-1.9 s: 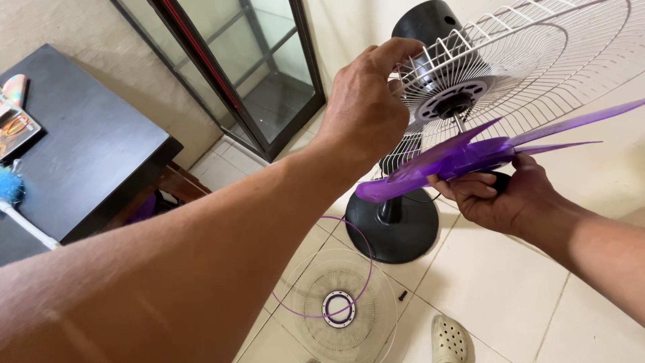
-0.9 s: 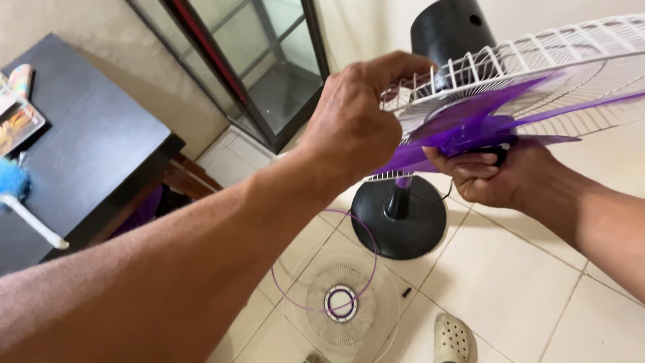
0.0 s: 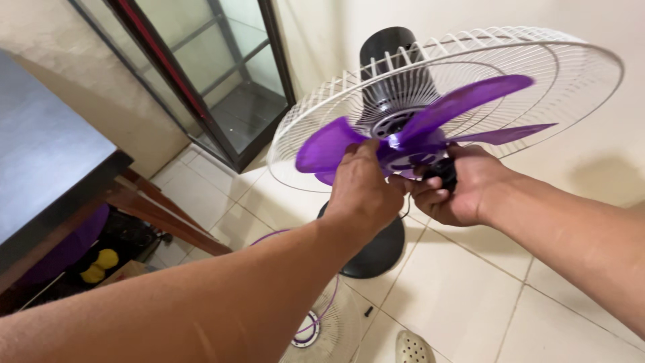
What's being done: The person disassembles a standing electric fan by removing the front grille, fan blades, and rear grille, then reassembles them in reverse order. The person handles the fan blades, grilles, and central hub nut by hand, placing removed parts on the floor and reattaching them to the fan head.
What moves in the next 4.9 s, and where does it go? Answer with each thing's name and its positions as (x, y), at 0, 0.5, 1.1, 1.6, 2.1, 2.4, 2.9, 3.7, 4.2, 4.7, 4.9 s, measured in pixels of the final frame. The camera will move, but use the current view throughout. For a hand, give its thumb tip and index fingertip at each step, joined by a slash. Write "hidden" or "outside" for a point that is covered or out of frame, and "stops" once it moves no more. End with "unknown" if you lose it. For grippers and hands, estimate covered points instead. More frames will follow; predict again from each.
black hub nut: (442, 174) (451, 179) (424, 177) (420, 168) (418, 166) (421, 175) (421, 168) (418, 166) (419, 165) (419, 163) (414, 153)
purple five-blade fan propeller: (413, 149) (414, 137) (421, 145) (420, 143) (418, 144) (422, 145) (422, 143) (422, 142) (421, 140) (424, 140) (418, 138)
left hand: (398, 173)/(374, 136) (407, 125)/(383, 140) (415, 132)/(394, 147) (412, 136)/(403, 146) (409, 140)/(400, 150) (412, 138)/(399, 155) (412, 137)/(395, 159) (407, 135)/(395, 158) (407, 135)/(392, 155) (405, 134)/(395, 155) (401, 125)/(387, 144)
right hand: (431, 153)/(417, 165) (458, 153)/(431, 168) (441, 170)/(421, 166) (433, 166)/(419, 166) (433, 171)/(424, 167) (430, 182)/(422, 172) (430, 170)/(421, 167) (441, 174)/(433, 168) (433, 173)/(426, 169) (434, 164)/(417, 165) (426, 159)/(419, 155)

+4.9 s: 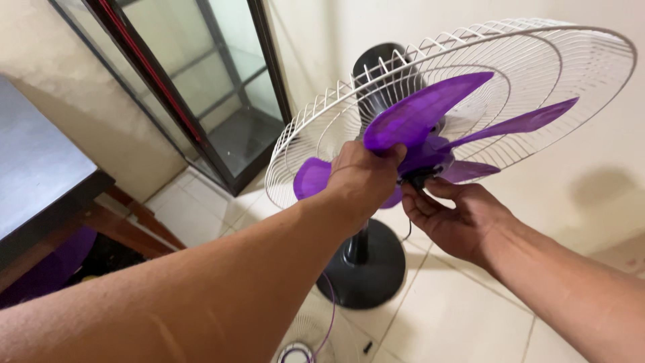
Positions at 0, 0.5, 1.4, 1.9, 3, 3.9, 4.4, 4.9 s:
black hub nut: (418, 176) (426, 168) (434, 160) (420, 167) (418, 189) (413, 172) stops
purple five-blade fan propeller: (423, 158) (426, 150) (433, 140) (424, 150) (416, 172) (401, 151) stops
left hand: (404, 146)/(389, 166) (408, 134)/(387, 153) (419, 123)/(401, 147) (409, 138)/(391, 161) (399, 163)/(386, 184) (331, 265)/(308, 244) outside (320, 362)/(317, 353)
right hand: (432, 183)/(423, 178) (429, 173)/(422, 169) (438, 157)/(420, 165) (436, 169)/(435, 183) (417, 192)/(421, 188) (435, 255)/(443, 218) outside (381, 350)/(374, 342)

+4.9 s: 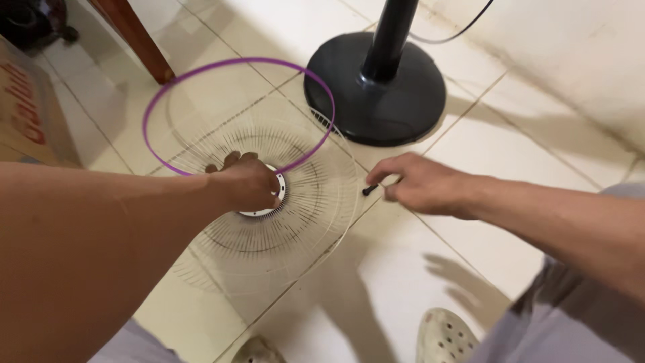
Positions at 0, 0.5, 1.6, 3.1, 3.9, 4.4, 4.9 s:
left hand: (269, 206)/(269, 196) (245, 165)/(260, 161) unknown
right hand: (385, 196)/(372, 188) (372, 253)/(357, 226) unknown

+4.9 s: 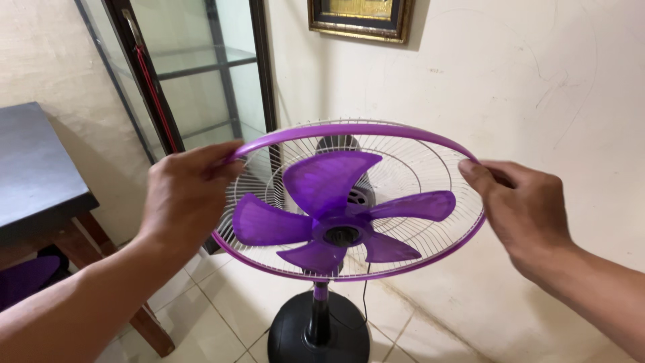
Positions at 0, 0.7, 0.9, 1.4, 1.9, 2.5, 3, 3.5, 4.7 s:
purple grille rim ring: (348, 202) (341, 212) (345, 214) (363, 176) stops
white wire front grille: outside outside outside outside outside outside outside outside (358, 238)
left hand: (240, 164)/(241, 144) (285, 172)/(297, 143) (285, 178)/(288, 140) (219, 268)/(185, 213) outside outside outside outside (186, 214)/(221, 215)
right hand: (464, 170)/(471, 176) (421, 158)/(424, 146) (427, 168)/(432, 146) (490, 279)/(525, 247) outside outside outside outside/(425, 357) (510, 252)/(517, 209)

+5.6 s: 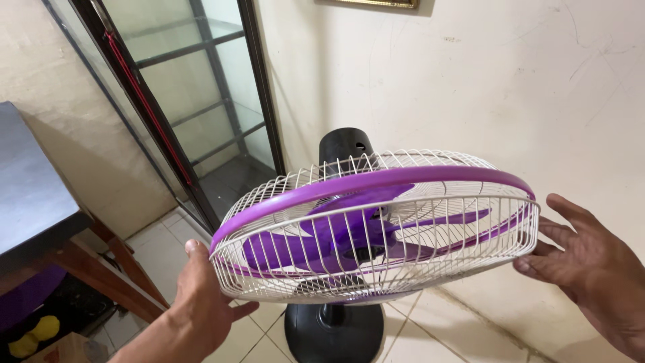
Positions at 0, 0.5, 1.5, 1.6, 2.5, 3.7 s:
white wire front grille: (373, 254) (380, 252) (391, 240) (392, 237) (387, 234) (405, 318)
left hand: (193, 246)/(229, 256) (199, 245)/(230, 278) (235, 237)/(237, 233) (233, 241)/(235, 235) (236, 264)/(238, 257) (304, 266)/(307, 262)
right hand: (523, 254)/(556, 200) (533, 214)/(549, 198) (552, 206)/(548, 201) (555, 204)/(553, 204) (557, 197)/(538, 204) (478, 277)/(503, 302)

